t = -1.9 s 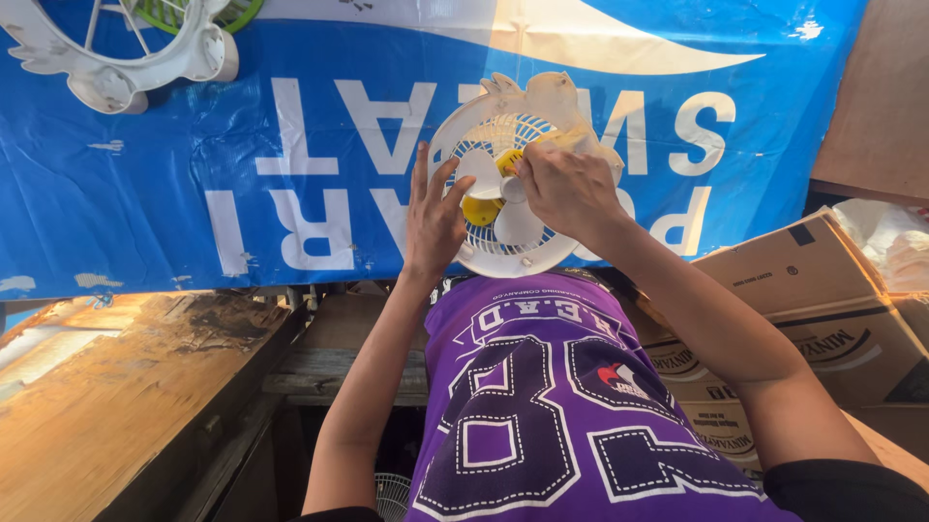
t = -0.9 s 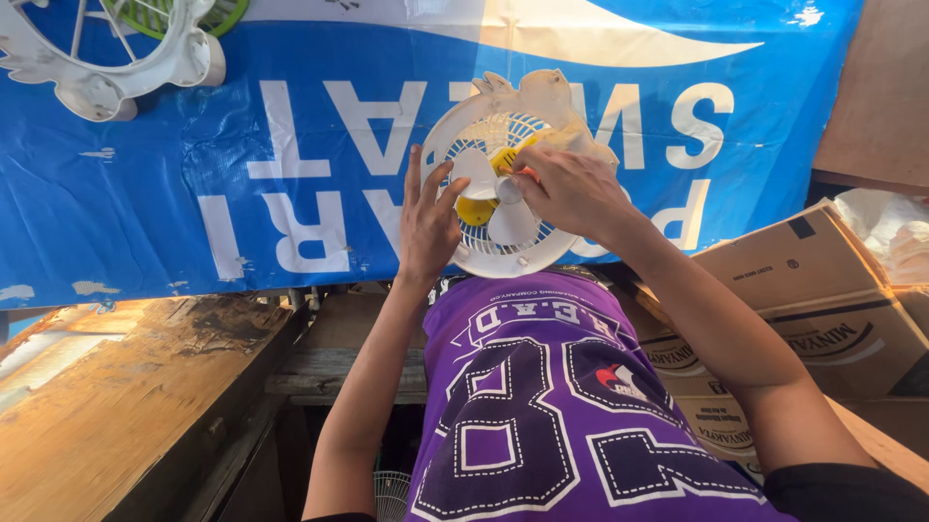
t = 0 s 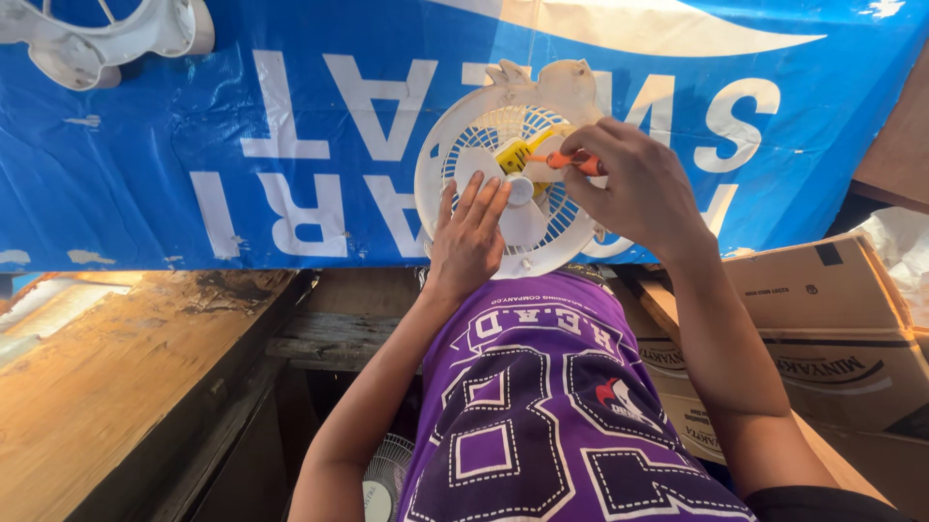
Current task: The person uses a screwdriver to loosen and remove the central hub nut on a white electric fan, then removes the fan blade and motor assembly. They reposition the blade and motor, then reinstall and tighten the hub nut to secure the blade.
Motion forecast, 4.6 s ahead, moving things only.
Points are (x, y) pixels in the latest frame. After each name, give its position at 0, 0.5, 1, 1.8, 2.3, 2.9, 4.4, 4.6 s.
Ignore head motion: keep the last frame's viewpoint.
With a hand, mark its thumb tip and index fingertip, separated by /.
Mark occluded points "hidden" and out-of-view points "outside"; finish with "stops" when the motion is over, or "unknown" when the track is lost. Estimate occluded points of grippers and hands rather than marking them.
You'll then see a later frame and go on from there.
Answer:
orange-handled screwdriver: (568, 161) (538, 169) (527, 174) (515, 170) (530, 173) (515, 170) hidden hidden
left hand: (493, 229)/(506, 183) (492, 228)/(506, 182) (492, 228)/(508, 180) (496, 231)/(508, 180) (496, 233)/(506, 181) (495, 231)/(506, 182) (517, 188)/(523, 163) (518, 190)/(524, 170)
right hand: (568, 173)/(570, 156) (531, 178)/(538, 165) (524, 183)/(530, 169) (511, 177)/(531, 177) (517, 176)/(532, 169) (509, 169)/(530, 181) (513, 184)/(533, 181) (510, 202)/(526, 187)

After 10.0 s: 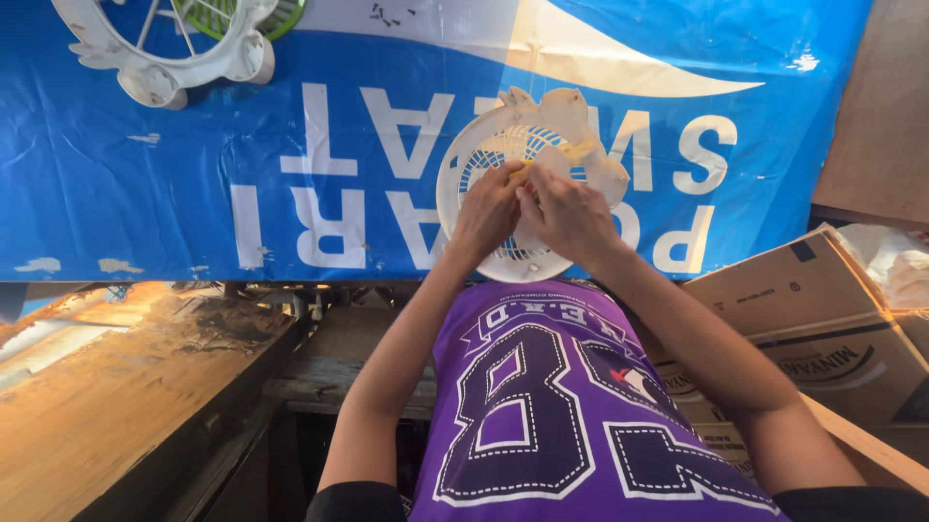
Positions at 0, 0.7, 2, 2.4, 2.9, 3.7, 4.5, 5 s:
left hand: (526, 197)/(533, 168) (500, 225)/(500, 184) (536, 193)/(539, 174) (533, 196)/(536, 178) (528, 198)/(534, 170) stops
right hand: (520, 193)/(532, 183) (521, 189)/(544, 173) (531, 198)/(535, 177) (533, 201)/(532, 176) (531, 191)/(542, 181) (526, 199)/(532, 160) (531, 195)/(542, 153) (520, 203)/(521, 164)

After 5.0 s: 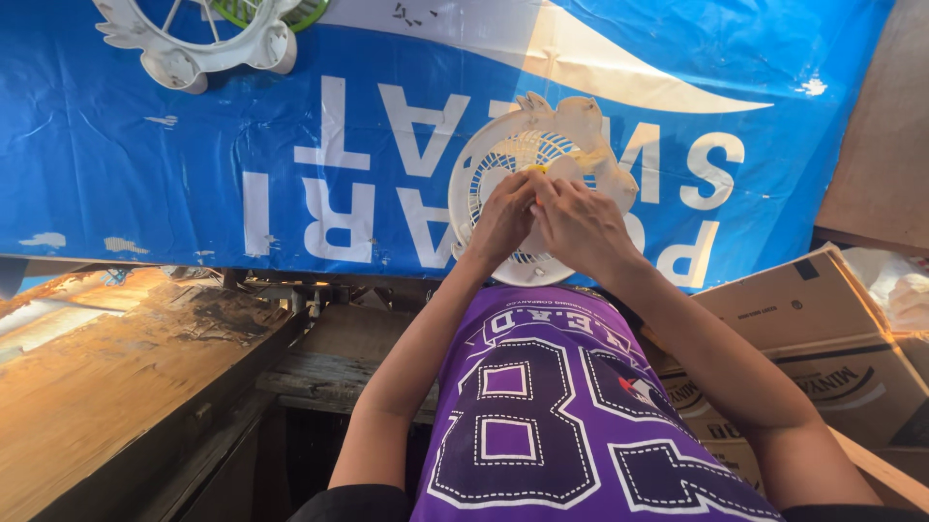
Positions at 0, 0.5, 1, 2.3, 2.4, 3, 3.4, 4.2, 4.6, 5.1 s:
orange-handled screwdriver: (539, 200) (547, 200) (542, 195) (540, 203) (541, 202) (549, 191) (552, 189) stops
left hand: (536, 205)/(547, 182) (536, 207)/(548, 179) (539, 204)/(547, 184) (540, 218)/(543, 181) (533, 212)/(545, 183) (518, 207)/(509, 178) (520, 207)/(513, 187) stops
right hand: (533, 209)/(536, 169) (534, 214)/(554, 167) (542, 205)/(539, 174) (532, 219)/(543, 175) (535, 209)/(536, 179) (546, 198)/(556, 185) (545, 194)/(558, 181) (548, 197)/(556, 191) stops

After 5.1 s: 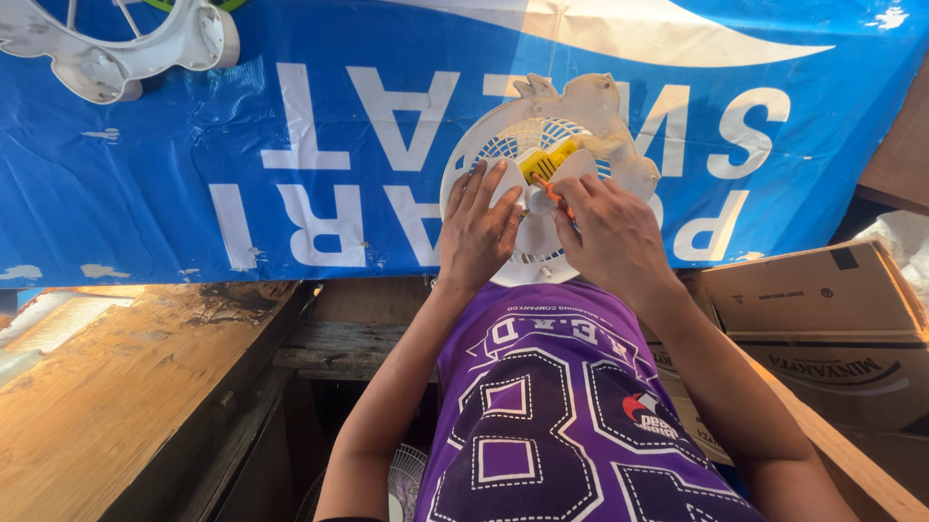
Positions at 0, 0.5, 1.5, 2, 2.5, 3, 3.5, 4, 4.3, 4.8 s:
right hand: (552, 211)/(560, 195) (554, 211)/(559, 188) (553, 198)/(562, 173) (553, 203)/(560, 177) (553, 206)/(552, 185) (551, 202)/(556, 181) (552, 203)/(556, 178) (544, 211)/(556, 194) (545, 212)/(551, 194) (545, 220)/(547, 198)

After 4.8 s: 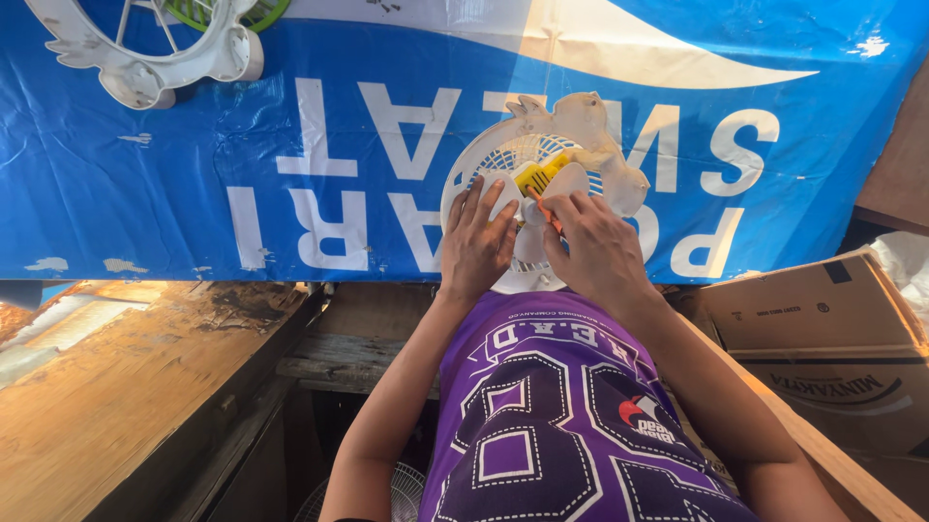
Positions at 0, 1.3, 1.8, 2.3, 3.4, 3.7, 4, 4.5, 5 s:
orange-handled screwdriver: (547, 212) (552, 218) (546, 214) (542, 210) (550, 189) (558, 212) (539, 205) (540, 203) (547, 207)
left hand: (513, 225)/(514, 202) (533, 207)/(535, 176) (530, 207)/(536, 180) (519, 206)/(530, 176) outside outside (508, 220)/(519, 188) (509, 221)/(521, 185) (507, 223)/(515, 194)
right hand: (545, 228)/(548, 208) (545, 221)/(542, 199) (543, 216)/(535, 190) (539, 227)/(533, 189) (557, 191)/(567, 196) (550, 220)/(549, 200) (536, 208)/(543, 203) (542, 213)/(539, 190) (536, 216)/(542, 187)

